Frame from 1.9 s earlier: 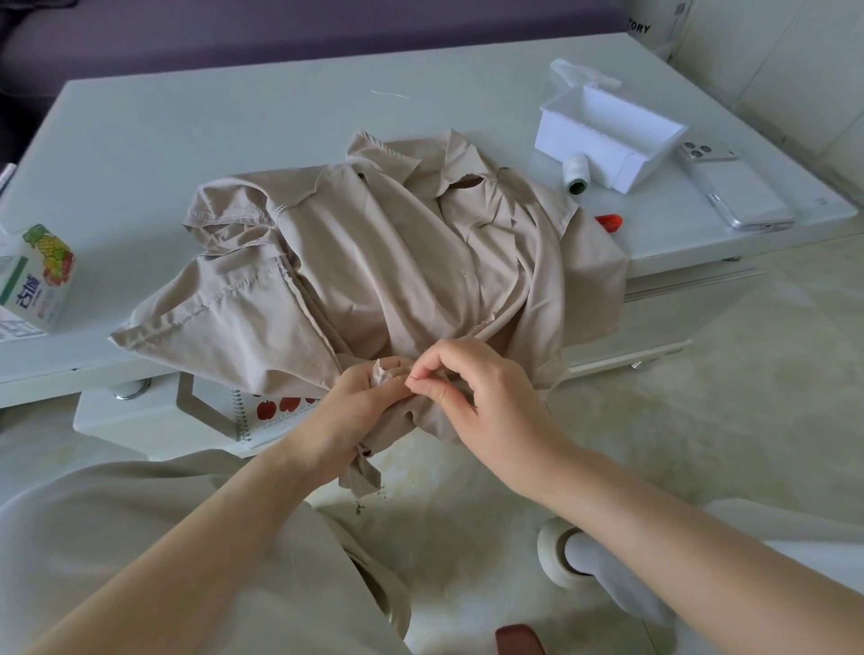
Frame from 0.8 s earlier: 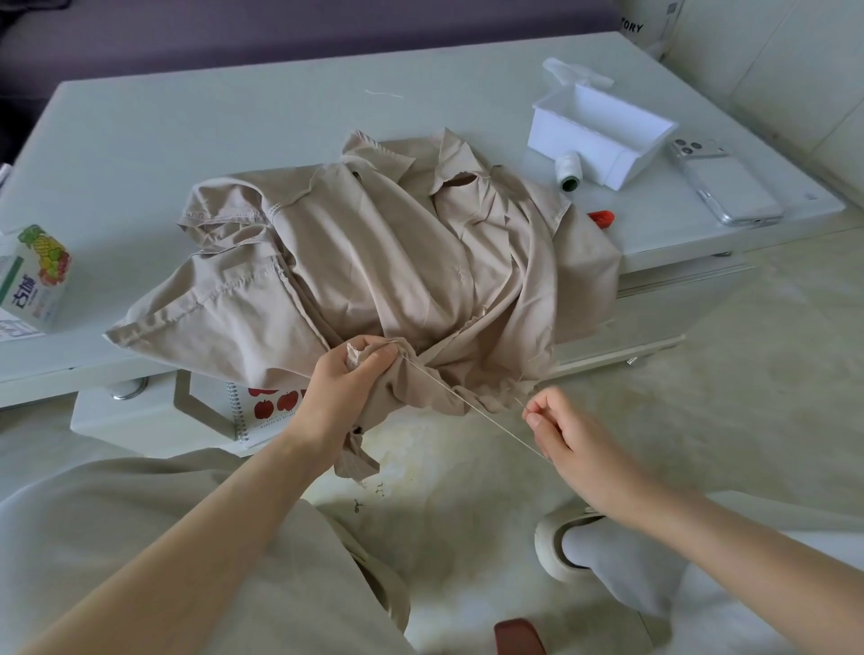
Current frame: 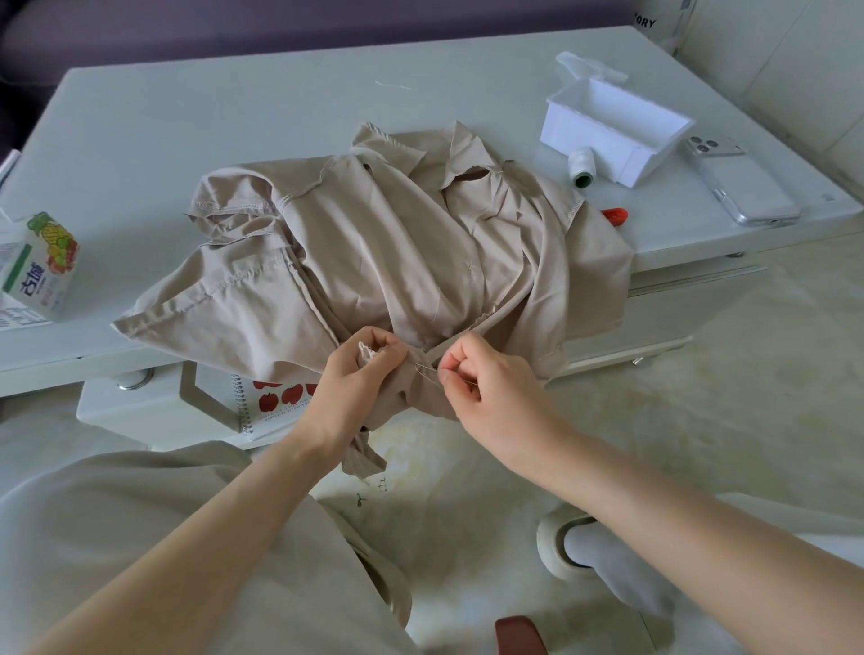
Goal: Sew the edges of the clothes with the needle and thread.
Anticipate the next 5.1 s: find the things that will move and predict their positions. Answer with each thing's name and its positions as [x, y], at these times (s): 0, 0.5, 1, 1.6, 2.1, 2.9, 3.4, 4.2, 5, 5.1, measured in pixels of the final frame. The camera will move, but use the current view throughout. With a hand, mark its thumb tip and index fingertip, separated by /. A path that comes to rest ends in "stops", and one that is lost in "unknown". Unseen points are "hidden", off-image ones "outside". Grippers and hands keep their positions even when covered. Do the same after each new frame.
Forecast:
sewing needle with white thread: [432, 369] [429, 374] [426, 377] [427, 358] [421, 370] [429, 359] [435, 355] [538, 335] [577, 336] [537, 339]
left hand: [402, 341]/[406, 354] [405, 343]/[410, 356] [414, 348]/[414, 360] [421, 352]/[415, 356] [408, 351]/[410, 361] [426, 358]/[429, 369] [435, 372]/[433, 378] [422, 361]/[431, 384] [413, 348]/[418, 378] [418, 352]/[422, 380]
right hand: [443, 368]/[447, 377] [441, 373]/[445, 382] [433, 375]/[434, 376] [430, 354]/[440, 359] [423, 377]/[411, 355] [429, 362]/[431, 364] [435, 349]/[429, 385] [543, 328]/[546, 322] [581, 353]/[573, 355] [544, 351]/[533, 348]

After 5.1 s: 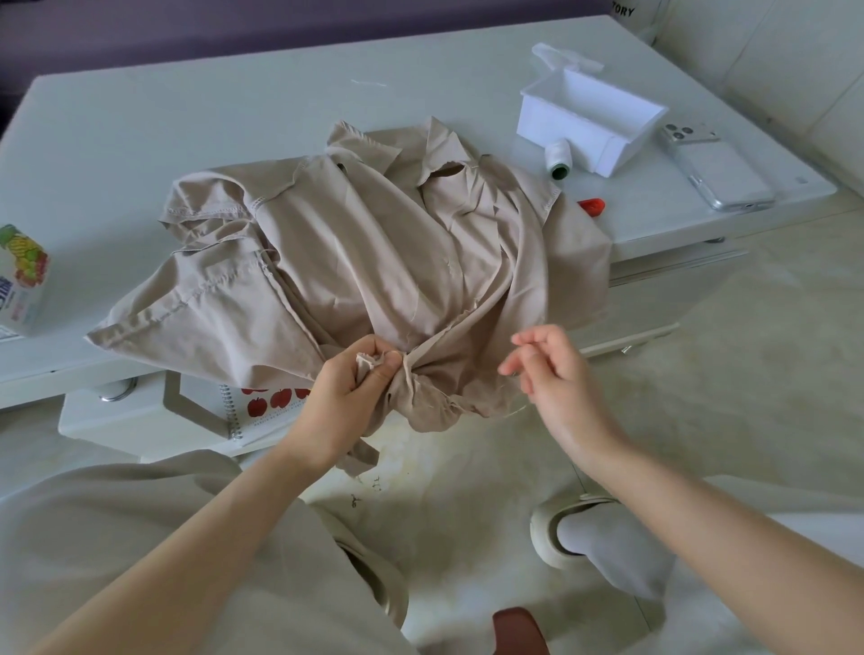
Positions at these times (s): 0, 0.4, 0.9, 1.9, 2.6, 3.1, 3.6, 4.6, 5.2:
sewing needle with white thread: [517, 334] [420, 367] [433, 376] [429, 386] [438, 380] [424, 369] [388, 375] [442, 361] [514, 408]
left hand: [397, 351]/[402, 380] [398, 352]/[406, 372] [396, 346]/[399, 362] [419, 361]/[418, 383] [414, 374]/[417, 395] [405, 362]/[416, 382] [402, 360]/[412, 386] [396, 343]/[399, 363] [390, 338]/[395, 355]
right hand: [524, 345]/[513, 343] [429, 358]/[415, 363] [439, 378]/[426, 389] [425, 388]/[416, 405] [424, 378]/[424, 394] [427, 372]/[404, 358] [392, 373]/[390, 368] [439, 380]/[440, 398] [514, 416]/[512, 428]

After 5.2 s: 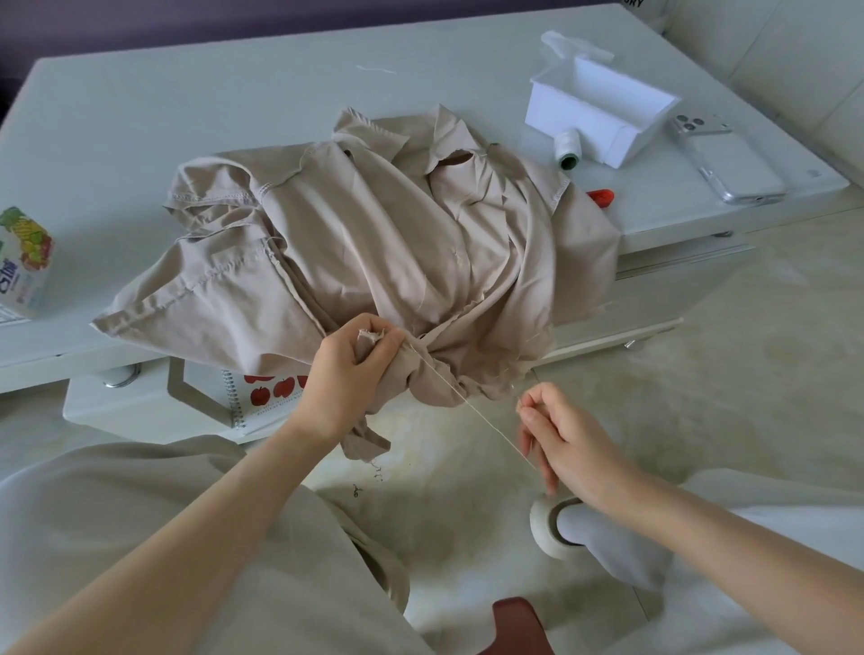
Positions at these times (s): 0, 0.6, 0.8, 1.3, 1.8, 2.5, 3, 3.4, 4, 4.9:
sewing needle with white thread: [520, 398] [431, 352] [425, 351] [424, 356] [408, 349] [409, 309] [421, 298] [413, 298] [407, 309] [385, 281]
left hand: [396, 326]/[401, 343] [398, 328]/[402, 337] [395, 327]/[400, 338] [395, 328]/[400, 336] [391, 328]/[395, 338] [397, 306]/[408, 314] [415, 289]/[429, 296] [407, 299]/[418, 301] [399, 300]/[410, 303] [389, 302]/[401, 307]
right hand: [520, 406]/[517, 418] [443, 349]/[439, 366] [437, 350]/[435, 367] [434, 354]/[433, 370] [414, 347]/[414, 366] [409, 305]/[393, 324] [423, 317]/[409, 302] [407, 310]/[407, 311] [400, 319]/[393, 337] [466, 454]/[430, 407]

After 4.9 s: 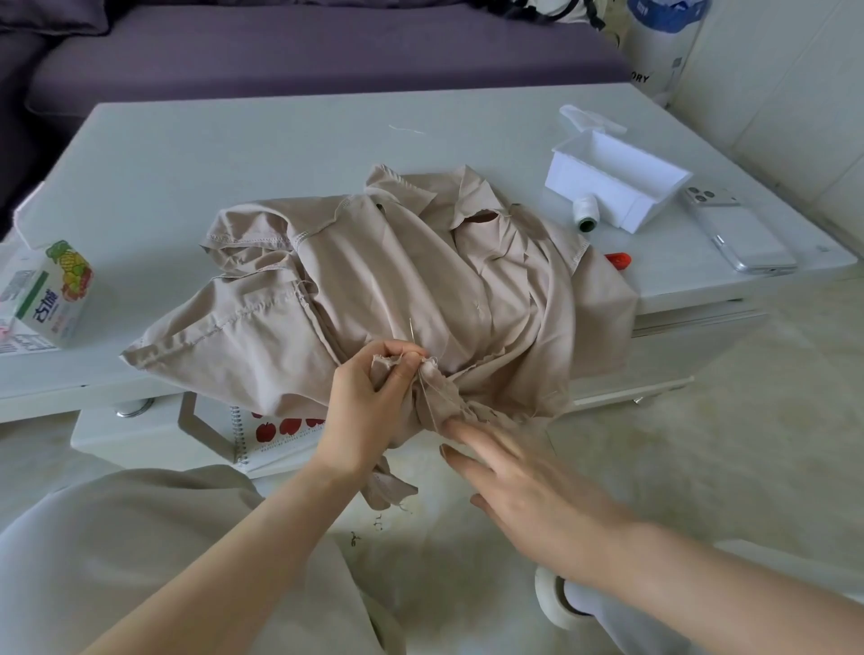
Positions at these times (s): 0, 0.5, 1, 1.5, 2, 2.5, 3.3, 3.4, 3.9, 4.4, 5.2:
sewing needle with white thread: [412, 332] [452, 349] [500, 344] [598, 376] [585, 378] [576, 407] [457, 379] [461, 375] [480, 361] [462, 396] [458, 425]
left hand: [414, 353]/[425, 358] [444, 377]/[455, 384] [452, 395]/[466, 409] [442, 388]/[455, 404] [442, 389]/[456, 408] [441, 391]/[456, 416] [427, 377]/[443, 395] [427, 377]/[443, 390] [443, 407]/[437, 404] [422, 368]/[426, 391] [425, 373]/[430, 396]
right hand: [480, 512]/[447, 460] [456, 344]/[441, 392] [496, 334]/[481, 344] [589, 382]/[576, 389] [587, 389]/[562, 390] [585, 412]/[566, 425] [467, 398]/[438, 394] [469, 393]/[441, 390] [487, 380]/[466, 376] [473, 402]/[456, 407] [461, 426]/[449, 437]

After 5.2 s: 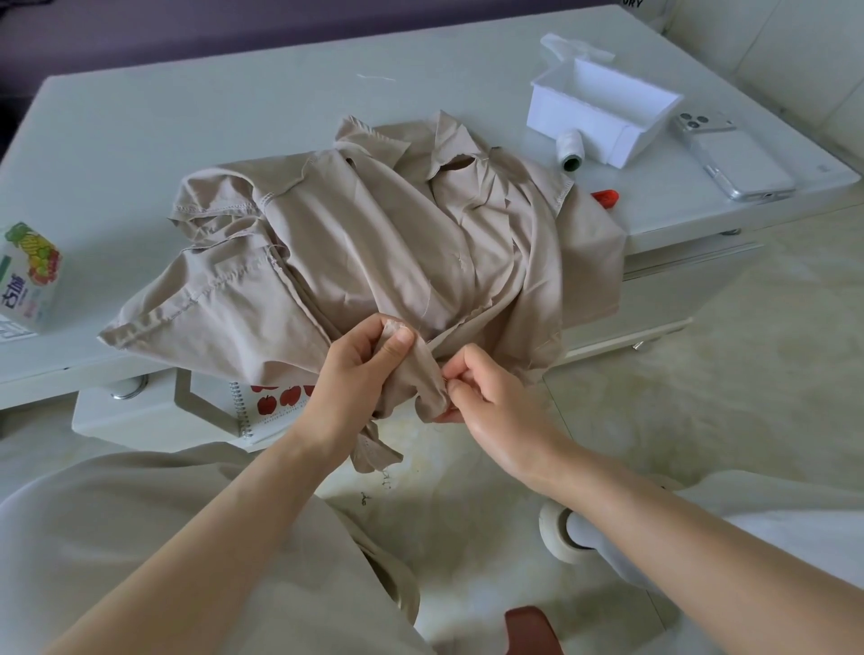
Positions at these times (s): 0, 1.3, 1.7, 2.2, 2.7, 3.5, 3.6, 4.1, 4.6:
sewing needle with white thread: [444, 378] [443, 357] [441, 356] [435, 334] [414, 315] [542, 379] [541, 383] [463, 334] [443, 352]
left hand: [406, 328]/[413, 351] [425, 343]/[443, 364] [419, 337]/[439, 359] [416, 334]/[435, 351] [426, 332]/[420, 362] [417, 335]/[413, 353] [424, 341]/[413, 358] [418, 345]/[416, 367] [397, 344]/[398, 363]
right hand: [447, 379]/[435, 390] [432, 356]/[421, 364] [440, 360]/[433, 368] [439, 329]/[421, 328] [420, 303]/[403, 312] [553, 385]/[534, 402] [552, 391]/[536, 409] [465, 341]/[443, 353] [451, 355]/[428, 361]

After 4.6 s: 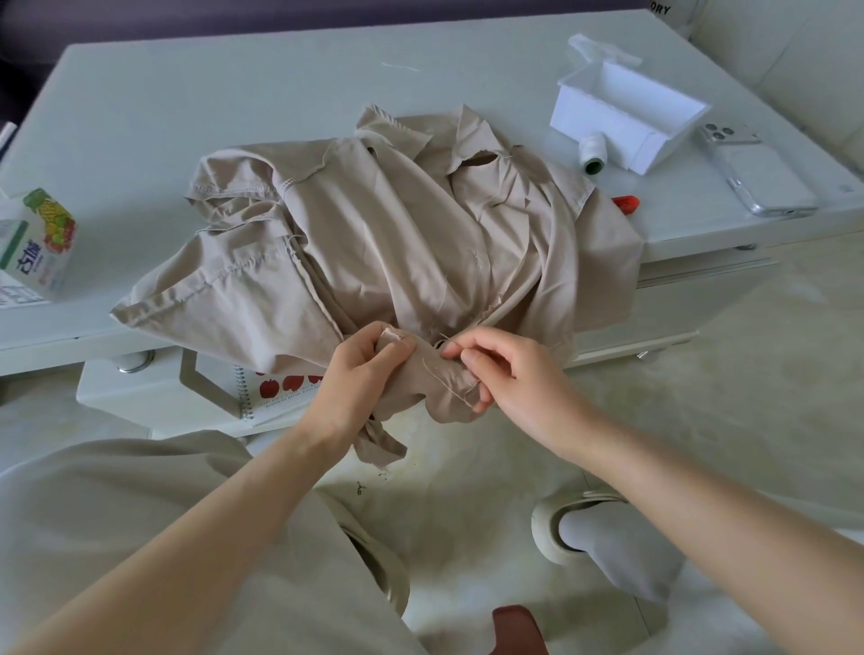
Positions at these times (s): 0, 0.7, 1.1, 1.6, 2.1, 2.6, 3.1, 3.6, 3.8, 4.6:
sewing needle with white thread: [455, 347] [438, 361] [434, 364] [433, 357] [426, 346] [420, 355] [424, 350] [421, 348] [405, 332] [435, 338]
left hand: [408, 336]/[408, 355] [411, 336]/[412, 353] [412, 338]/[414, 352] [419, 356]/[425, 363] [419, 346]/[422, 352] [413, 342]/[415, 347] [416, 347]/[421, 352] [418, 336]/[417, 342] [403, 329]/[403, 337] [422, 340]/[422, 347]
right hand: [462, 350]/[439, 355] [444, 359]/[451, 364] [442, 362]/[447, 365] [440, 359]/[437, 369] [430, 344]/[425, 354] [421, 368]/[420, 357] [434, 363]/[420, 360] [428, 369]/[422, 376] [423, 391]/[430, 407] [442, 333]/[432, 341]

